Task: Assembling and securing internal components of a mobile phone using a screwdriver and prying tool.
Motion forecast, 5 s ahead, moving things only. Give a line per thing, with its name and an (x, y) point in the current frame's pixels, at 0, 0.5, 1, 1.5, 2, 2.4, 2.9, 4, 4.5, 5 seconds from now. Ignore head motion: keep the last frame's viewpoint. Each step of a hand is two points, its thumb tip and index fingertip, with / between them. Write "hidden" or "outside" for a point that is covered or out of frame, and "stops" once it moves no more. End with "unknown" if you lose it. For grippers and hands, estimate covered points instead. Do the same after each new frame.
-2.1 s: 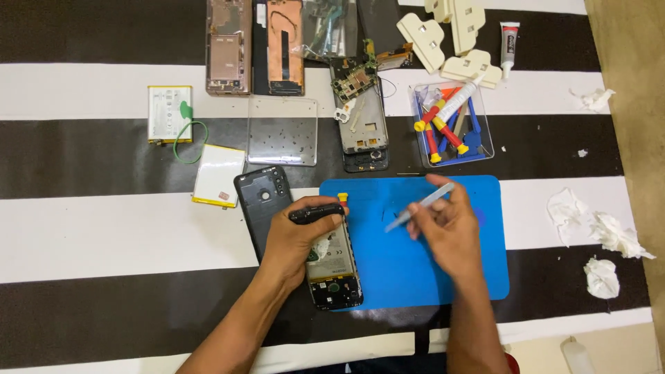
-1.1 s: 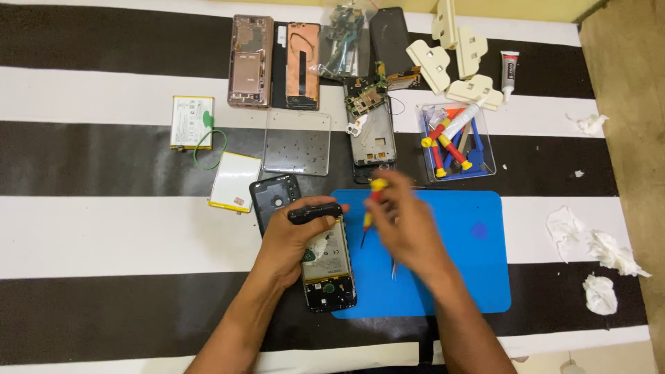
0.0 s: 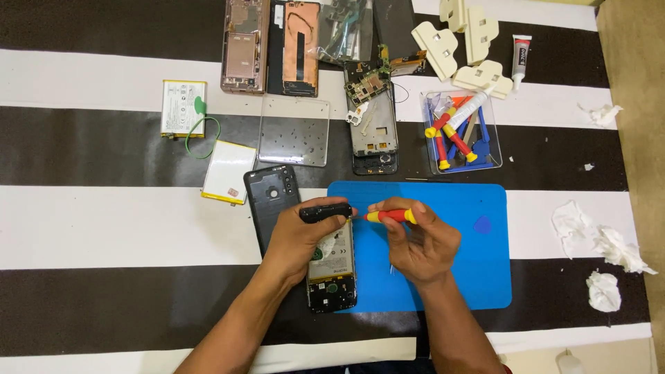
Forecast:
red and yellow screwdriver: (384, 216) (384, 212) (405, 200) (396, 200) (402, 202) (397, 200) (400, 201) (360, 193) stops
metal tweezers: (392, 250) (392, 250) (392, 250) (392, 250) (392, 250) (392, 250) (392, 250) (392, 250) (429, 234) (419, 259)
right hand: (385, 221)/(410, 195) (383, 217)/(407, 192) (412, 196)/(427, 173) (400, 199)/(410, 173) (408, 198)/(419, 173) (404, 198)/(414, 173) (406, 198)/(416, 173) (390, 208)/(408, 212) (424, 221)/(432, 219) (395, 253)/(399, 244)

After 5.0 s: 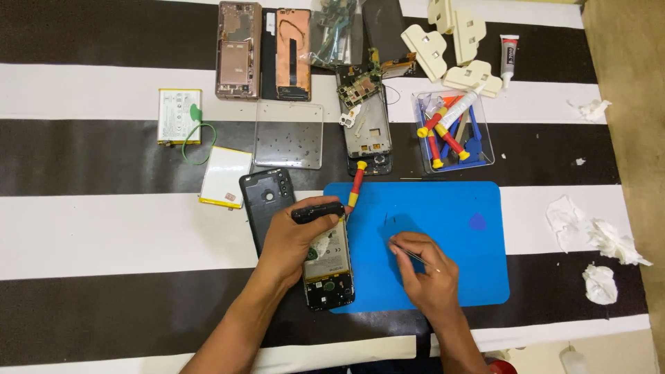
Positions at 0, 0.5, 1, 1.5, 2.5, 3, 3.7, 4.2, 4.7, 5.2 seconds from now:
opened black phone with exposed battery: (326, 257) (327, 257) (328, 258) (327, 258) (332, 262) (337, 271) stops
metal tweezers: (414, 256) (415, 247) (414, 246) (414, 247) (425, 246) (415, 233) stops
left hand: (339, 218)/(338, 202) (339, 217)/(338, 201) (346, 218)/(341, 201) (344, 218)/(342, 200) (348, 223)/(351, 208) (357, 236)/(360, 220) (357, 242)/(365, 225) stops
right hand: (392, 252)/(396, 242) (393, 245)/(392, 240) (396, 240)/(394, 241) (397, 241)/(394, 242) (404, 250)/(404, 237) (398, 237)/(399, 229) stops

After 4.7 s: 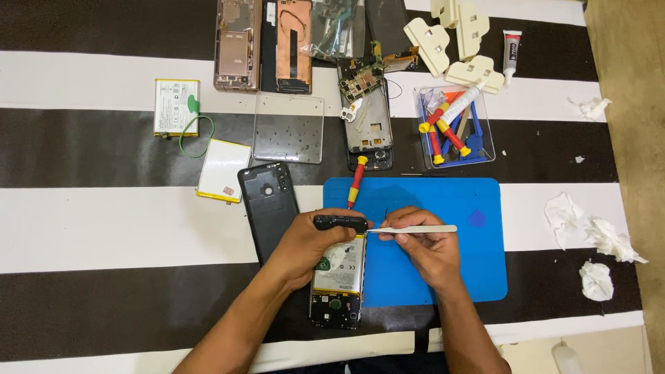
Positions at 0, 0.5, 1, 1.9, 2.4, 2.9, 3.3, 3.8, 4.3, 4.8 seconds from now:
opened black phone with exposed battery: (339, 271) (338, 270) (338, 270) (332, 264) stops
metal tweezers: (412, 230) (412, 229) (412, 229) (418, 222) (418, 222) (414, 222) (418, 226) (418, 226) (398, 242) (396, 242)
right hand: (397, 233)/(396, 228) (398, 233)/(396, 226) (398, 232)/(395, 225) (399, 226)/(399, 217) (402, 221)/(402, 219) (401, 219)/(398, 220) (400, 224)/(398, 226) (398, 219)/(400, 219) (386, 227)/(390, 241) (383, 225)/(389, 244)

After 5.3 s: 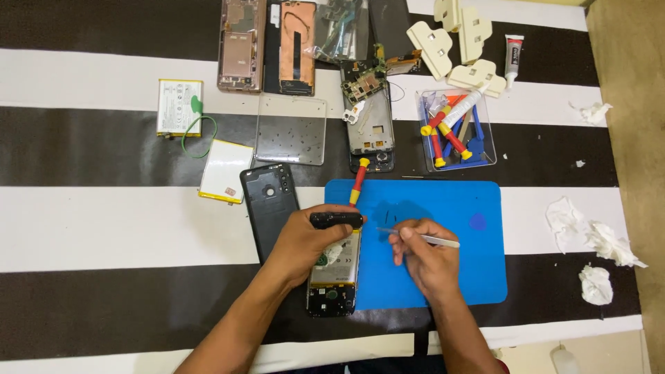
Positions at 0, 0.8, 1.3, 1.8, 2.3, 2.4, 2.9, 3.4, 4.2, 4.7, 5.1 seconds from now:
opened black phone with exposed battery: (334, 263) (340, 271) (343, 275) (344, 276) (344, 276) (342, 275) (343, 275) (342, 272) (339, 271) (343, 275) (343, 276)
left hand: (356, 231)/(358, 213) (363, 239)/(366, 219) (364, 239)/(368, 221) (364, 236)/(367, 219) (362, 234)/(368, 218) (361, 234)/(367, 216) (362, 235)/(368, 217) (364, 237)/(367, 220) (360, 237)/(363, 219) (365, 242)/(369, 223) (365, 242)/(369, 222)

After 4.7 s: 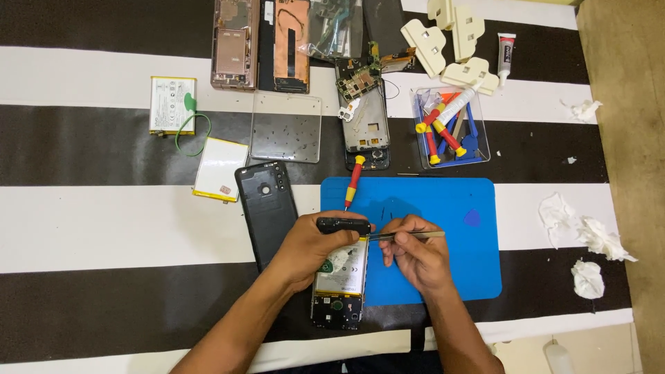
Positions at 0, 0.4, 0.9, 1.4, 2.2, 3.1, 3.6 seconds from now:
opened black phone with exposed battery: (340, 272) (340, 273) (332, 262) (316, 247) stops
metal tweezers: (407, 236) (408, 237) (424, 232) (433, 231) (395, 204) (392, 207) (393, 223)
left hand: (361, 238)/(365, 220) (361, 239)/(365, 219) (353, 229)/(353, 211) (329, 207)/(327, 190) (336, 210)/(334, 195) stops
right hand: (397, 232)/(398, 240) (397, 235)/(398, 240) (401, 222)/(402, 223) (421, 226)/(414, 228) (373, 205)/(373, 212) (373, 206)/(375, 223) (371, 220)/(373, 225)

